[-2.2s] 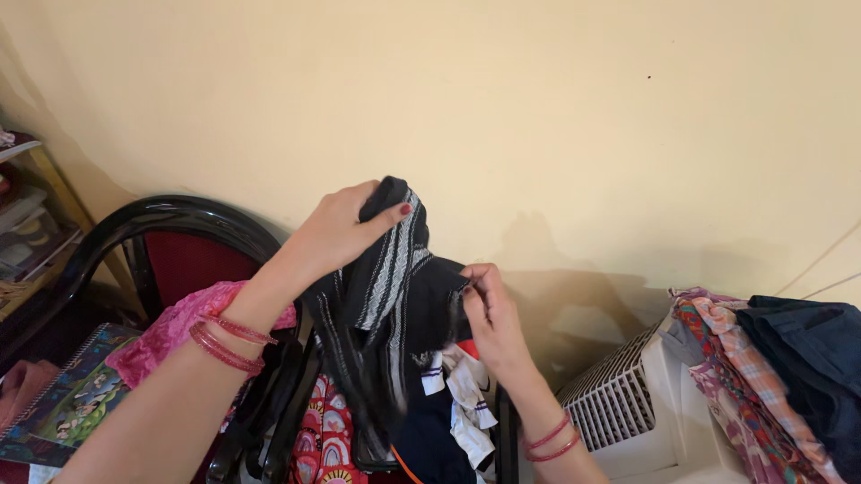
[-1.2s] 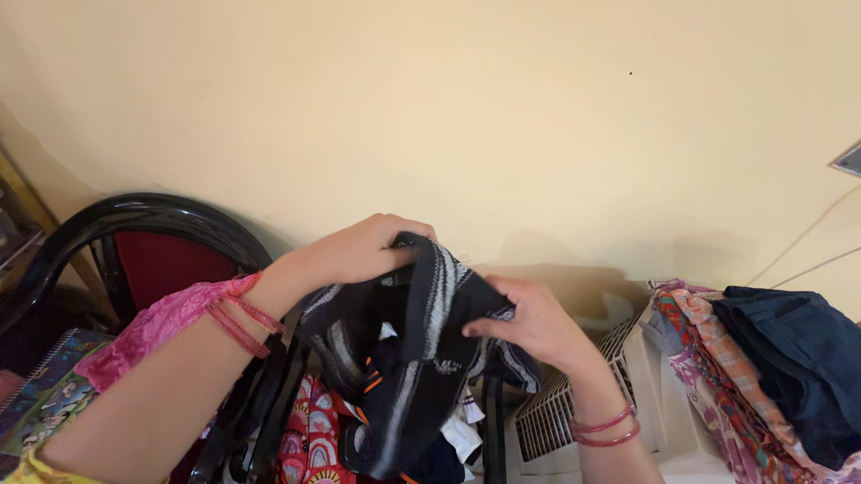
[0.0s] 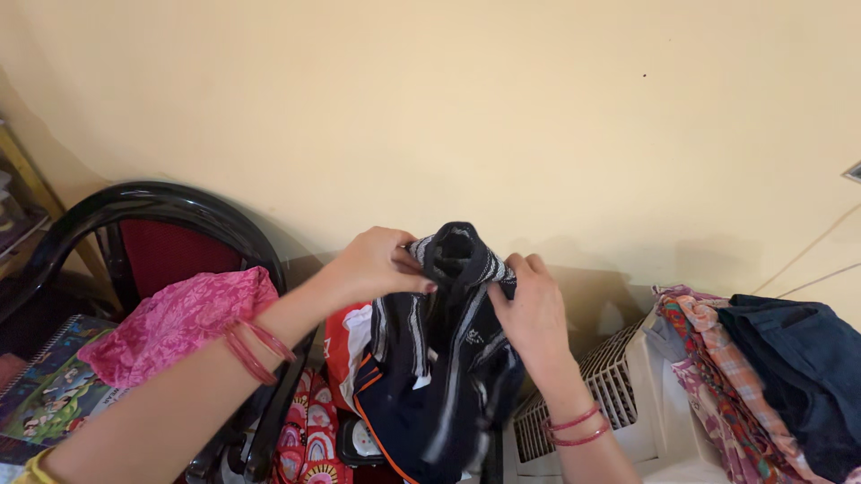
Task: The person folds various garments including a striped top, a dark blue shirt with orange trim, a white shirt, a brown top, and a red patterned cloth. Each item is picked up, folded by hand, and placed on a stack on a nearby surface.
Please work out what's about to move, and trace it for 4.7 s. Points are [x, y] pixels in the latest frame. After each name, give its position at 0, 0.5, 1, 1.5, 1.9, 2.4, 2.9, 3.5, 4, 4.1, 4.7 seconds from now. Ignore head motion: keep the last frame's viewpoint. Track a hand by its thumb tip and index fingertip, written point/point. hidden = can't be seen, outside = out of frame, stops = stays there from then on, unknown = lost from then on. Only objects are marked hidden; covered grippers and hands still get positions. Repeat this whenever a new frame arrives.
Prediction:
black striped top: [451, 336] [444, 338] [469, 336] [456, 325] [449, 325] [444, 318] [461, 324] [526, 280] [542, 303] [527, 318] [456, 371]
left hand: [433, 285]/[432, 255] [459, 294]/[440, 228] [444, 306]/[440, 262] [458, 287]/[434, 259] [487, 253]/[488, 236] [450, 289]/[467, 226] [421, 259]/[430, 250] [428, 325]/[426, 289] [468, 352]/[466, 338] [442, 317]/[455, 312] [457, 296]/[446, 256]
right hand: [490, 281]/[505, 260] [481, 298]/[483, 284] [521, 302]/[521, 288] [515, 283]/[518, 271] [510, 239]/[496, 228] [482, 280]/[493, 247] [507, 310]/[511, 268] [577, 233]/[583, 209] [594, 227]/[599, 217] [614, 239]/[608, 243] [538, 338]/[525, 331]

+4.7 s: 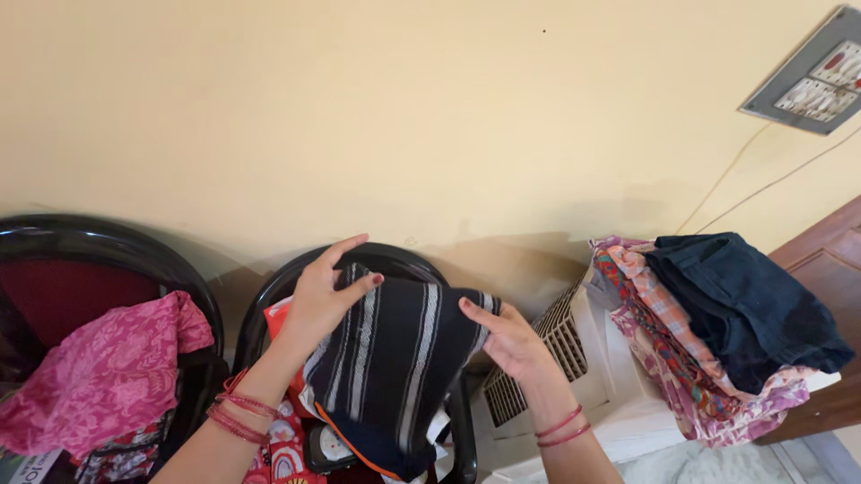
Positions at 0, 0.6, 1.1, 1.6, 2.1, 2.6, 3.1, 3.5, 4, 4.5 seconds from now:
black striped top: [393, 352] [484, 288] [590, 336] [800, 274] [738, 309] [728, 297] [753, 269] [786, 296] stops
navy garment with orange trim: [377, 450] [377, 450] [377, 450] [377, 450] [377, 450] [377, 450] [377, 450] [377, 450] [377, 450] [294, 323]
left hand: [380, 279]/[366, 240] [442, 268]/[428, 243] [545, 325]/[533, 317] [734, 231]/[779, 171] [770, 238]/[781, 236] [716, 300]/[737, 279] [752, 293]/[749, 257] [496, 460]/[495, 418] [295, 453]/[291, 434] [301, 447]/[297, 433]
right hand: [468, 304]/[457, 300] [562, 286]/[575, 269] [643, 330]/[683, 280] [849, 312]/outside [829, 293]/[858, 289] [707, 299]/[737, 291] [713, 337]/[755, 296] [503, 377]/[533, 342] [386, 483]/[384, 477] [389, 472]/[383, 449]

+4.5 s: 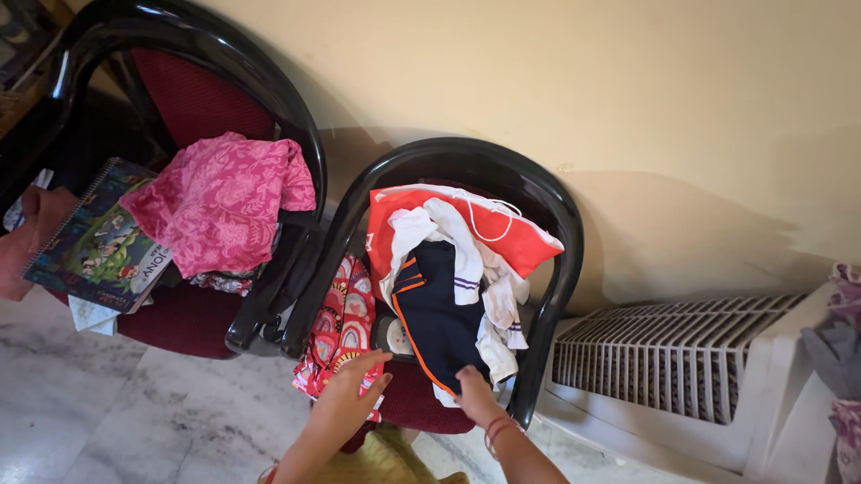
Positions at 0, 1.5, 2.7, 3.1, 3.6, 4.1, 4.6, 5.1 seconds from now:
navy garment with orange trim: [437, 320] outside outside outside outside outside hidden hidden
left hand: [386, 377]/[385, 356] [437, 355]/[422, 307] [543, 395]/[576, 390] [570, 417]/[601, 442] [671, 381]/[680, 397] outside unknown
right hand: [455, 395]/[455, 371] [531, 365]/[493, 314] unknown

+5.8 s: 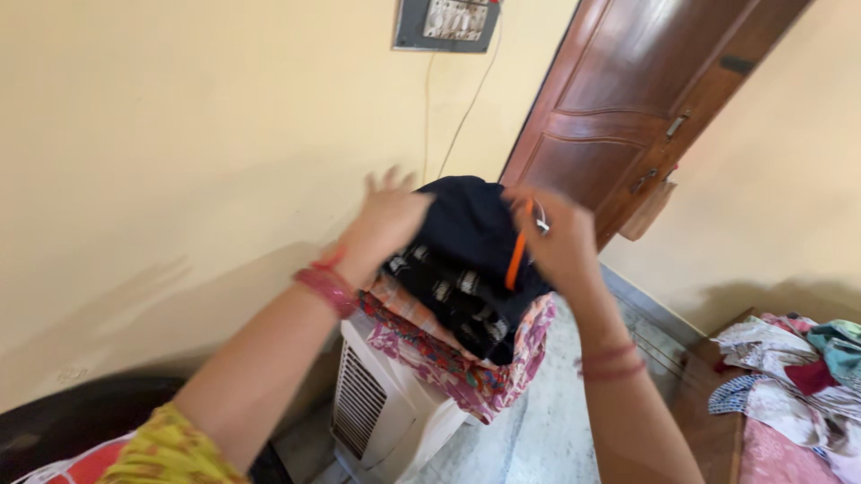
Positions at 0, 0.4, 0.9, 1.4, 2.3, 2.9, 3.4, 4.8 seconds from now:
navy garment with orange trim: [478, 231] [490, 223] [481, 206] stops
left hand: [414, 217]/[427, 201] [485, 247]/[484, 213] outside/[367, 454] outside outside outside outside outside/[307, 446]
right hand: [518, 213]/[511, 198] [501, 220]/[508, 194] [385, 375]/[393, 332] outside outside outside outside [259, 405]/[235, 362]

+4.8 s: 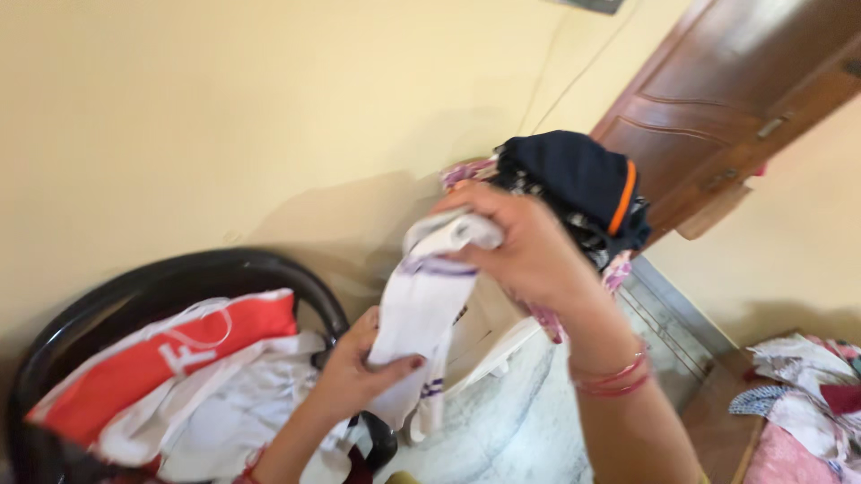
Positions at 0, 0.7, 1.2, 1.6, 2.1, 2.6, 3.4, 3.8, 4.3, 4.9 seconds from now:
white sock with purple stripes: [424, 309] [565, 184] [584, 167] stops
white sock with purple stripes: [433, 329] [583, 186] stops
brown garment with white lettering: hidden hidden hidden hidden hidden [299, 423] outside outside [241, 390] [204, 313]
white garment: [229, 417] [229, 417] [229, 417] [229, 417] [229, 417] [173, 463] [153, 442] outside [198, 473] outside
left hand: [418, 362]/[419, 323] [555, 193]/[536, 151] [378, 355]/[380, 349] [294, 472]/[286, 464] outside/[240, 478] [197, 416]/[172, 404] outside/[162, 468] [135, 439]/[135, 422] [137, 427]/[65, 431] [89, 416]/[48, 418]
right hand: [446, 256]/[435, 219] [604, 151]/[640, 122] [506, 189]/[512, 174] [311, 409]/[311, 406] [294, 410]/[290, 410] [234, 343]/[230, 345] [215, 453]/[219, 454] [220, 456]/[222, 430] [250, 311]/[243, 318] [290, 224]/[261, 228]

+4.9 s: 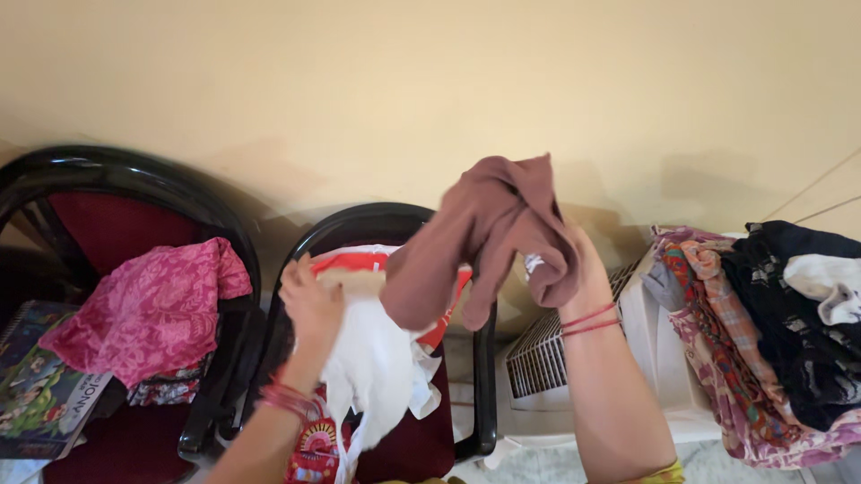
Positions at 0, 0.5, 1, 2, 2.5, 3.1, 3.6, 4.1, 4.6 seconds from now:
brown garment with white lettering: [487, 239] [487, 263] [444, 294] [549, 275] [698, 276] outside outside outside hidden
white garment: [370, 356] [388, 358] stops
left hand: [344, 274]/[324, 262] [425, 263]/[439, 261] [445, 271]/[473, 247] [525, 234]/[508, 177] [530, 285]/[548, 284] [855, 168]/outside [859, 295]/outside [648, 343]/[661, 306] [376, 455]/[376, 437]
right hand: [557, 207]/[537, 200] [554, 256]/[531, 241] [476, 291]/[511, 245] [578, 247]/[606, 216] outside outside [857, 308]/outside [694, 311]/[706, 293] [410, 394]/[405, 385]

